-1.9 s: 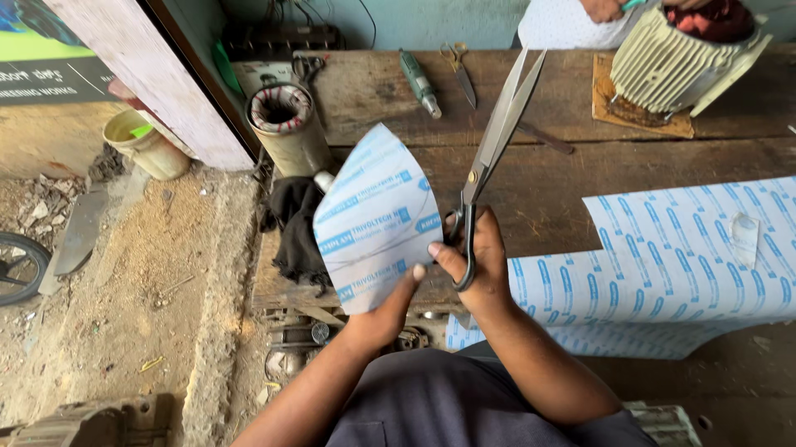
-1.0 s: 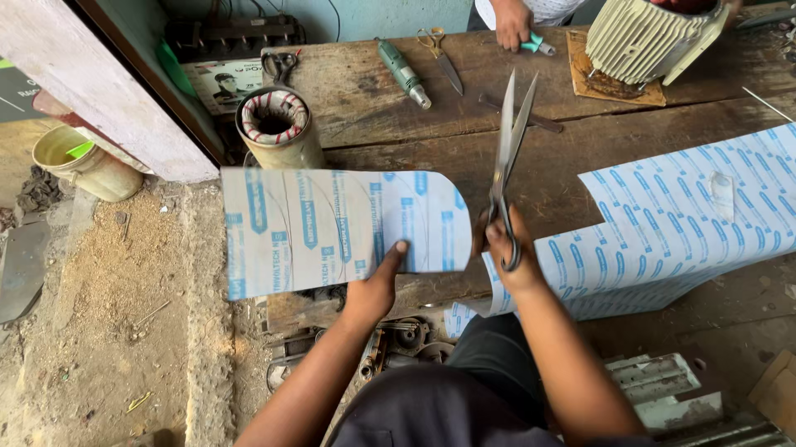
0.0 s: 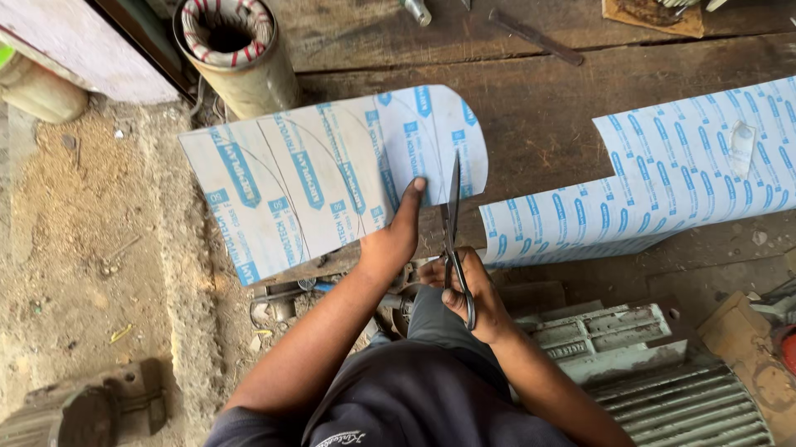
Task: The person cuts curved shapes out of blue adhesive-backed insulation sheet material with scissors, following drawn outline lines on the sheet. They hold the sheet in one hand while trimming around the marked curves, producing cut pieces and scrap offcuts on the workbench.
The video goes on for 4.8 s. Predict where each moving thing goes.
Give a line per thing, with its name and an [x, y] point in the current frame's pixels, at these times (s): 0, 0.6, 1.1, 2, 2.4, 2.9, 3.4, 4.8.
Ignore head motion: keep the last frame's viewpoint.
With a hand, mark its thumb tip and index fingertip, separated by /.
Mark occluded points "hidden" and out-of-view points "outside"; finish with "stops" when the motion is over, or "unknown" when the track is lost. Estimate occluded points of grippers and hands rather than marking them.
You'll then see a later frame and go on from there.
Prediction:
large black-handled scissors: [450, 238] [468, 236] [473, 234] [479, 232] [479, 230] [477, 228] [474, 223] [484, 197]
blue-printed insulation sheet with drawn curves: [338, 176] [349, 170] [348, 174] [351, 180] [350, 182] [349, 183] [347, 176] [371, 194]
left hand: [421, 185]/[401, 165] [440, 183]/[426, 170] [445, 189]/[433, 180] [453, 192]/[442, 186] [453, 195]/[445, 189] [452, 195]/[443, 186] [449, 190]/[440, 181] [464, 211]/[457, 207]
right hand: [446, 295]/[441, 260] [465, 297]/[458, 260] [469, 294]/[466, 268] [468, 291]/[477, 272] [467, 291]/[476, 273] [462, 291]/[475, 275] [460, 284]/[474, 271] [476, 253]/[480, 241]

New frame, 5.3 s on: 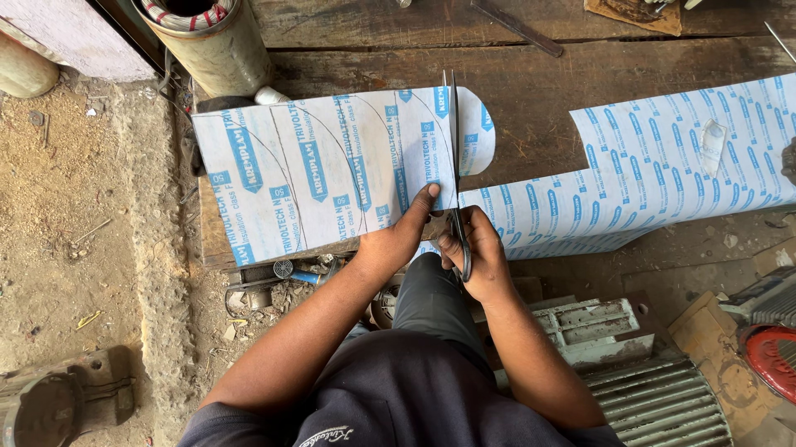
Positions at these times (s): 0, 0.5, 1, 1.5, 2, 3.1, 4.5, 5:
large black-handled scissors: [455, 179] [452, 176] [447, 162] [436, 181] [424, 181] [440, 187] [445, 180] [444, 169]
blue-printed insulation sheet with drawn curves: [338, 171] [339, 166] [347, 155] [285, 202] [265, 205] [319, 176] [334, 169] [349, 176]
left hand: [434, 193]/[430, 192] [438, 187]/[433, 185] [413, 156]/[404, 154] [354, 230]/[344, 219] [335, 234]/[325, 221] [383, 201]/[369, 196] [379, 210]/[370, 200] [402, 211]/[397, 213]
right hand: [442, 234]/[448, 225] [440, 230]/[449, 225] [430, 171]/[438, 182] [416, 209]/[428, 211] [402, 202]/[419, 205] [420, 206]/[432, 209] [431, 205]/[439, 211] [425, 206]/[437, 197]

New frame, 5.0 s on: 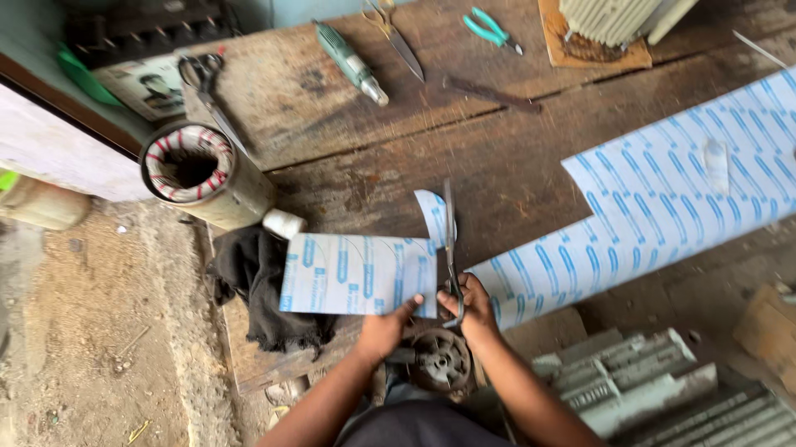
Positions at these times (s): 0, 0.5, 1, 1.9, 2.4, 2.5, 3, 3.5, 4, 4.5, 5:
large black-handled scissors: [450, 251] [467, 199] [460, 262] [448, 241] stops
blue-printed insulation sheet with drawn curves: [361, 274] [383, 259] [358, 219] [352, 209] [344, 208] stops
left hand: [418, 300]/[413, 299] [414, 277]/[417, 271] [401, 238]/[398, 232] [398, 220]/[411, 215] [391, 219]/[405, 213] stops
right hand: [439, 292]/[449, 279] [450, 249]/[461, 230] [480, 299]/[457, 297] [451, 294]/[435, 274] [455, 297]/[439, 271] [454, 297]/[437, 273] stops

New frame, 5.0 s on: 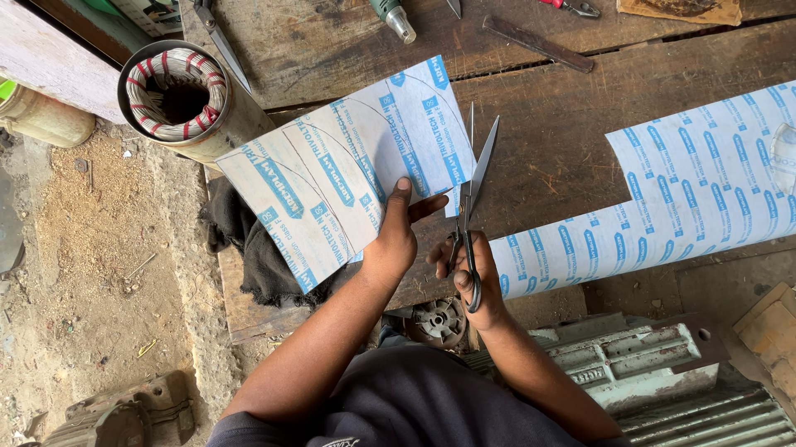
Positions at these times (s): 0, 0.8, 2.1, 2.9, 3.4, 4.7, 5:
blue-printed insulation sheet with drawn curves: [350, 168] [348, 169] [349, 162] [357, 163] [359, 165] [378, 175] [370, 171]
left hand: [407, 184]/[415, 175] [407, 186]/[417, 170] [396, 188]/[412, 175] [397, 190]/[412, 180] [395, 194]/[411, 182] [402, 211]/[417, 198] [401, 209]/[419, 200]
right hand: [462, 277]/[448, 245] [454, 279]/[453, 258] [461, 292]/[455, 261] [461, 288]/[458, 260] [459, 286]/[459, 260] [472, 286]/[464, 255] [471, 284]/[465, 257]

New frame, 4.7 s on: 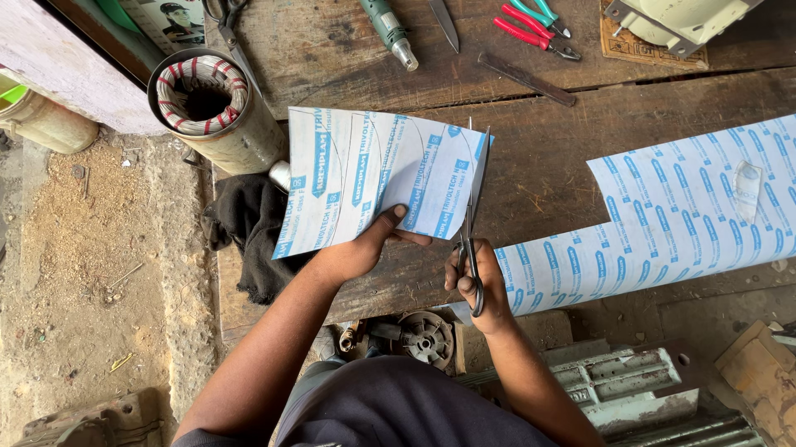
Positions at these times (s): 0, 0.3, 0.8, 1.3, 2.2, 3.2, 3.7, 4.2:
blue-printed insulation sheet with drawn curves: [381, 176] [374, 173] [375, 174] [369, 177] [374, 183] [370, 185] stops
left hand: [401, 210]/[415, 201] [401, 208]/[417, 202] [398, 213]/[413, 204] [392, 217]/[405, 205] [391, 226]/[404, 225] [378, 233]/[389, 227] [374, 236]/[384, 229] [372, 241]/[384, 234]

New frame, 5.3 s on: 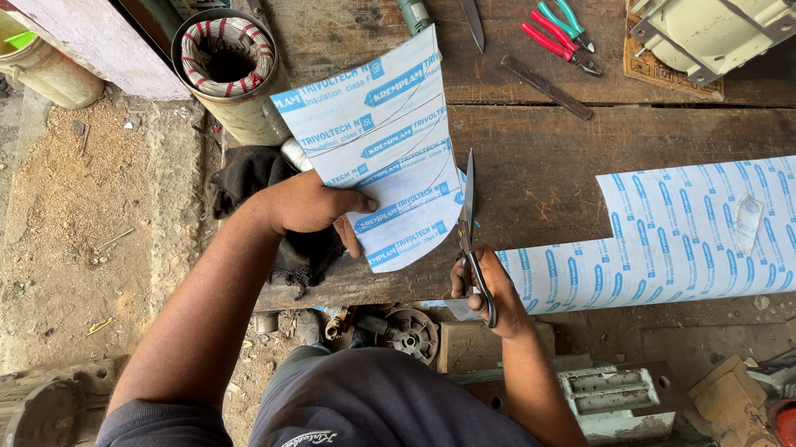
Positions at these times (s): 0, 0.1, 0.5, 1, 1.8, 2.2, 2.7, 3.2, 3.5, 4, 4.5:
large black-handled scissors: [465, 236] [466, 236] [465, 237] [466, 235] [480, 238] [446, 263] [439, 256] [442, 252] [444, 249] [449, 247] [451, 245]
blue-printed insulation sheet with drawn curves: [379, 149] [380, 149] [383, 148] [385, 149] [361, 150] [351, 148] [369, 171] [368, 170] [372, 169] [379, 169] [381, 169]
left hand: [369, 205]/[382, 196] [370, 205]/[381, 194] [371, 203]/[381, 186] [373, 204]/[381, 179] [390, 202]/[398, 189] [405, 180]/[409, 185] [424, 203]/[424, 195] [424, 204]/[420, 199] [428, 203]/[424, 201] [434, 203]/[430, 196] [437, 204]/[432, 193]
right hand: [474, 304]/[462, 263] [473, 304]/[463, 263] [473, 302]/[465, 263] [469, 300]/[466, 263] [483, 293]/[462, 274] [448, 323]/[424, 290] [430, 319]/[434, 283] [432, 320]/[434, 283] [434, 318]/[434, 281] [438, 312]/[440, 279] [432, 306]/[443, 284]

